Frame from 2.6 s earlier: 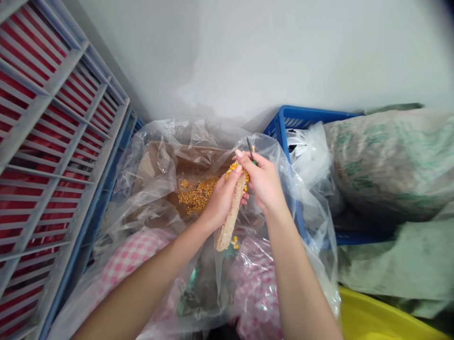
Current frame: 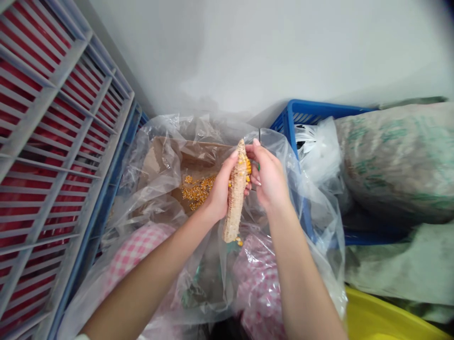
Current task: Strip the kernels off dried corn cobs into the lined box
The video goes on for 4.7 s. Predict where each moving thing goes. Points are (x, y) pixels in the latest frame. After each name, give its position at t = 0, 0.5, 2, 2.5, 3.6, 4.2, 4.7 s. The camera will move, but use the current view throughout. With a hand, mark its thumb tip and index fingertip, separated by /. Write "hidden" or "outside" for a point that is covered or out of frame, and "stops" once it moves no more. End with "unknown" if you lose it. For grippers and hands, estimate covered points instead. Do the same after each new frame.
dried corn cob: (236, 194) (235, 196) (234, 196) (236, 198) (225, 177) (222, 173) (226, 175)
green-handled screwdriver: (259, 156) (258, 154) (254, 149) (255, 148) hidden (236, 174) hidden
left hand: (238, 153)/(249, 169) (226, 153)/(244, 168) (222, 154)/(239, 164) (227, 156)/(241, 164) (203, 142)/(217, 139) (196, 137)/(217, 141) (193, 142)/(216, 148)
right hand: (254, 139)/(242, 151) (253, 139)/(241, 150) (247, 142)/(238, 153) (250, 142)/(240, 151) (225, 164)/(226, 168) (216, 171)/(220, 178) (219, 170)/(221, 178)

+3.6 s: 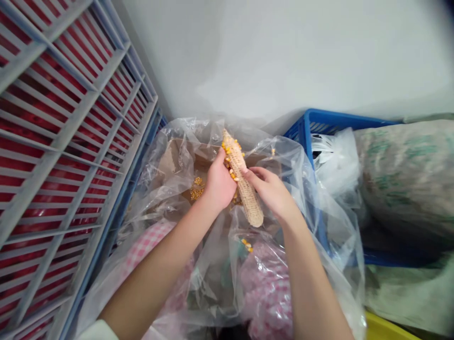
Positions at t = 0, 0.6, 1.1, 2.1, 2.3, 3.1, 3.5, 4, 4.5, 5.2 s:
dried corn cob: (243, 181) (240, 178) (244, 180) (248, 209) (248, 209) (259, 200) (254, 201) (250, 200) (255, 207) (259, 206)
green-handled screwdriver: hidden (254, 180) hidden hidden hidden (292, 164) (287, 165) (282, 165) (284, 165) hidden
left hand: (224, 146)/(238, 144) (217, 142)/(236, 146) (213, 145)/(234, 153) (269, 176)/(271, 175) (274, 179)/(273, 173) (269, 175)/(280, 181) (263, 166)/(274, 177) (259, 159)/(275, 178) (266, 168)/(272, 177) (267, 173)/(276, 174)
right hand: (243, 169)/(242, 173) (235, 175)/(237, 182) (239, 175)/(238, 183) (291, 146)/(280, 159) (270, 155)/(276, 171) (289, 148)/(295, 169) (281, 149)/(287, 170) (277, 150)/(282, 169) (278, 149)/(284, 171) (285, 145)/(280, 160)

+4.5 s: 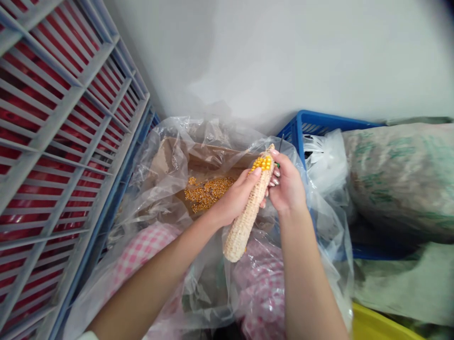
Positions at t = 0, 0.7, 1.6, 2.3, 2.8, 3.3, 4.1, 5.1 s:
right hand: (272, 150)/(277, 172) (278, 147)/(274, 161) (279, 145)/(269, 158) (281, 146)/(271, 162) (281, 147)/(279, 171) unknown

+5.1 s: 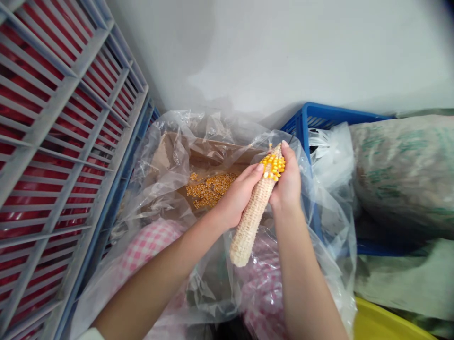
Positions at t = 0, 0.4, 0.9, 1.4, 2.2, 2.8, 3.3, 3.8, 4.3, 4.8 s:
dried corn cob: (255, 208) (254, 205) (254, 207) (259, 209) (245, 205) (251, 208) (250, 207) (249, 208) (250, 195) (251, 199)
left hand: (266, 167)/(275, 165) (264, 164)/(272, 164) (261, 162)/(271, 163) (266, 170)/(270, 165) (259, 163)/(267, 172) (262, 168)/(270, 172) (260, 163)/(268, 171) (254, 162)/(269, 172) (254, 165)/(262, 165) (257, 163)/(265, 167)
right hand: (285, 142)/(277, 152) (284, 141)/(276, 151) (281, 141)/(274, 151) (283, 141)/(274, 150) (275, 141)/(264, 156) (272, 143)/(262, 156) (269, 145)/(261, 157) (269, 145)/(260, 157) (274, 143)/(264, 150) (269, 145)/(260, 152)

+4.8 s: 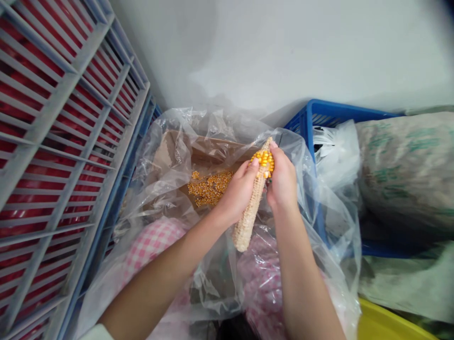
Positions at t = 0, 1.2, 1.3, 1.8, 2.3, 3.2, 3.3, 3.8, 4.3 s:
dried corn cob: (254, 198) (256, 201) (259, 202) (262, 203) (259, 207) (272, 211) (272, 215) (267, 214) (264, 211)
green-handled screwdriver: hidden hidden hidden hidden (287, 146) (300, 150) (299, 150) (294, 149) (291, 149)
left hand: (261, 161)/(269, 166) (260, 160)/(268, 165) (262, 160)/(271, 164) (272, 165)/(273, 164) (267, 160)/(274, 167) (278, 161)/(278, 178) (279, 162)/(279, 180) (282, 169)/(278, 178) (279, 166)/(273, 178)
right hand: (273, 143)/(264, 150) (273, 143)/(270, 161) (275, 143)/(270, 159) (276, 143)/(268, 153) (280, 144)/(272, 157) (288, 151)/(275, 160) (289, 150)/(275, 160) (286, 149)/(270, 158) (279, 150)/(269, 159)

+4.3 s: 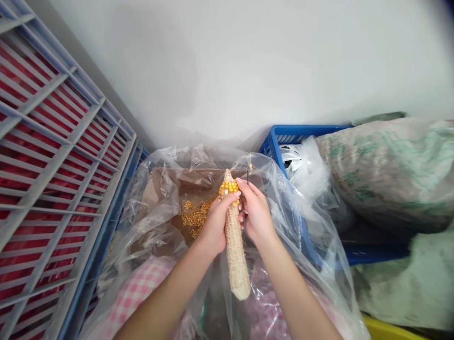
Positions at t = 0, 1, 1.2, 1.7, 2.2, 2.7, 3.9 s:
dried corn cob: (234, 237) (231, 235) (233, 235) (229, 230) (210, 219) (208, 217) (218, 208)
green-handled screwdriver: (248, 177) (244, 181) (247, 180) (246, 198) (234, 210) (222, 222) hidden
left hand: (240, 193)/(239, 204) (230, 189)/(235, 200) (232, 189)/(238, 198) (225, 181)/(231, 191) (206, 173)/(205, 177) (210, 172)/(207, 176) (197, 165)/(212, 171)
right hand: (238, 180)/(235, 187) (235, 181)/(232, 185) (237, 179)/(234, 184) (243, 179)/(234, 185) (213, 202)/(216, 211) (197, 229)/(205, 205) (213, 217)/(210, 217)

